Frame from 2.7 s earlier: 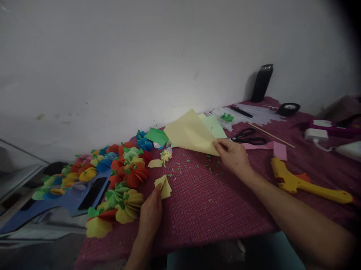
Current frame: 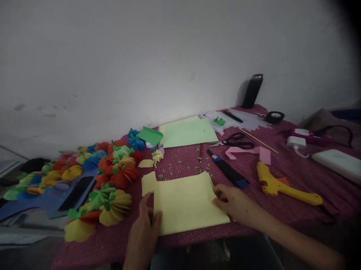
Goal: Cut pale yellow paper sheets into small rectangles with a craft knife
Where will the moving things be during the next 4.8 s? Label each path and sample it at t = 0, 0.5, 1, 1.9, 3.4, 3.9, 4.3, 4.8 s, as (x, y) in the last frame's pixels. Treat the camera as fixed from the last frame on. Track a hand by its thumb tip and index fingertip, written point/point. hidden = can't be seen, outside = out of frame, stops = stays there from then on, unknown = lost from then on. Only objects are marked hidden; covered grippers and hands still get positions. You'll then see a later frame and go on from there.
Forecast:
large pale yellow paper sheet: (188, 203) (189, 203) (188, 204) (178, 206) (184, 191) (182, 162) (185, 161) (180, 201)
left hand: (157, 211)/(149, 195) (190, 222)/(193, 200) (202, 252)/(203, 211) (173, 178)/(172, 162) (170, 177)/(170, 180) (155, 163)/(149, 156) (158, 164)/(156, 159) (150, 186)/(147, 188)
right hand: (216, 199)/(214, 198) (219, 200)/(211, 191) (203, 173)/(203, 170) (192, 175)/(183, 159) (197, 157)/(200, 164) (206, 144)/(205, 149) (205, 144)/(204, 150) (195, 165)/(199, 171)

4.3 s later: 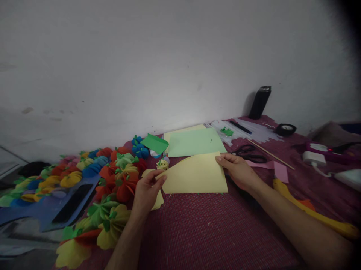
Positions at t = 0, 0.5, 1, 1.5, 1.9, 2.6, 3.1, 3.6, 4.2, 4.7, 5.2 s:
large pale yellow paper sheet: (195, 175) (190, 223) (200, 233) (199, 237) (196, 230) (197, 223) (196, 233) (204, 234) (207, 232) (208, 229) (208, 229)
left hand: (165, 177)/(163, 171) (156, 203)/(153, 204) (196, 236)/(198, 210) (226, 255)/(226, 218) (233, 253)/(229, 209) outside/(267, 258) (190, 202)/(186, 209) (193, 209)/(190, 221) (193, 219)/(194, 216) (185, 229)/(182, 234) (185, 228)/(184, 233)
right hand: (217, 158)/(216, 163) (206, 181)/(210, 187) (204, 191)/(211, 198) (205, 192)/(211, 199) (206, 185)/(211, 192) (205, 185)/(212, 192) (204, 183)/(209, 191) (207, 180)/(212, 187) (208, 178)/(216, 186) stops

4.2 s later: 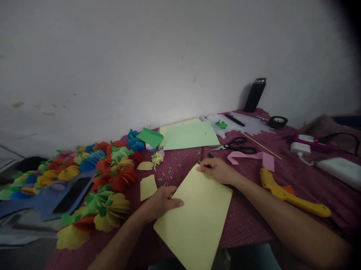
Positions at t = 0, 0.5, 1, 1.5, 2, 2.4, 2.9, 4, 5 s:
large pale yellow paper sheet: (196, 215) (196, 213) (196, 212) (201, 210) (200, 214) (194, 206) (192, 204) (191, 205) (193, 202)
left hand: (184, 205)/(185, 202) (175, 213)/(174, 218) (176, 212)/(175, 217) (179, 210)/(179, 214) (179, 216)/(181, 219) (176, 211)/(176, 216) (174, 208)/(172, 215) (185, 186)/(188, 184) (185, 186)/(189, 174)
right hand: (199, 168)/(206, 175) (200, 168)/(207, 173) (200, 166)/(206, 172) (202, 162)/(201, 167) (195, 165)/(197, 170) (184, 164)/(186, 166) (180, 166)/(183, 168) (182, 169)/(181, 169) (212, 246)/(195, 220)

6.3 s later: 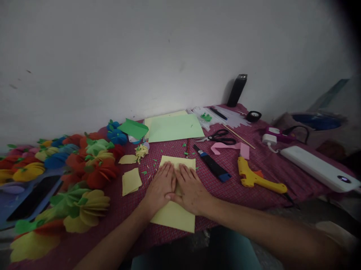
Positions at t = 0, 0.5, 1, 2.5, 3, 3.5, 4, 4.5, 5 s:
right hand: (169, 194)/(176, 169) (183, 188)/(184, 167) (198, 226)/(183, 194) (182, 188)/(189, 164) (180, 193)/(184, 167) (195, 231)/(184, 197) (182, 223)/(177, 188) (191, 211)/(192, 179) (185, 185)/(188, 165)

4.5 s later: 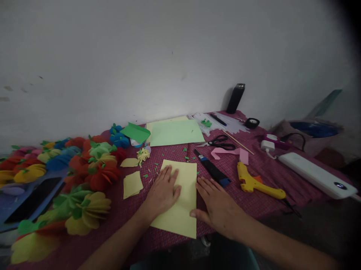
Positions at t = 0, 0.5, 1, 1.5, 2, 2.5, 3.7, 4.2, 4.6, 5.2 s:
large pale yellow paper sheet: (177, 197) (177, 196) (175, 197) (175, 197) (176, 197) (176, 198) (160, 210) (166, 180) (176, 192) (180, 198)
left hand: (179, 187)/(179, 171) (180, 187)/(179, 171) (176, 184)/(176, 169) (173, 182)/(175, 168) (163, 221)/(167, 200) (159, 215)/(159, 192) (155, 188)/(154, 191) (141, 185)/(143, 181) (150, 183)/(152, 183) (158, 188)/(159, 191)
right hand: (192, 215)/(193, 183) (186, 189)/(189, 169) (186, 190)/(190, 168) (192, 214)/(184, 191) (196, 184)/(193, 168) (188, 167)/(186, 158) (182, 171)/(179, 168) (192, 154)/(190, 158) (197, 164)/(197, 166) (159, 178)/(161, 179)

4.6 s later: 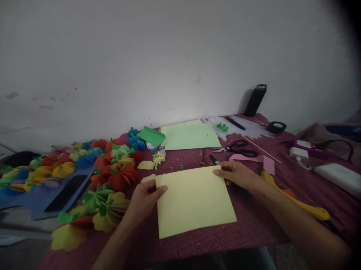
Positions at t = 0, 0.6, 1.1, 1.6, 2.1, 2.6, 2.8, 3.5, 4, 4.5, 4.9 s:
large pale yellow paper sheet: (194, 200) (198, 206) (198, 206) (199, 204) (199, 204) (199, 203) (199, 202) (199, 214) (199, 211) stops
left hand: (168, 187)/(169, 187) (175, 193)/(175, 196) (174, 192)/(174, 196) (169, 188)/(167, 188) (168, 188)/(167, 189) (175, 189)/(174, 184) (175, 190)/(172, 181) (165, 205)/(161, 188) (207, 249)/(206, 217) outside/(225, 228) (193, 229)/(205, 213)
right hand: (216, 170)/(215, 173) (176, 183)/(177, 184) (175, 181)/(177, 186) (176, 178)/(179, 184) (176, 179)/(179, 185) (174, 178)/(176, 183) (174, 177)/(175, 180) (175, 182)/(177, 185) stops

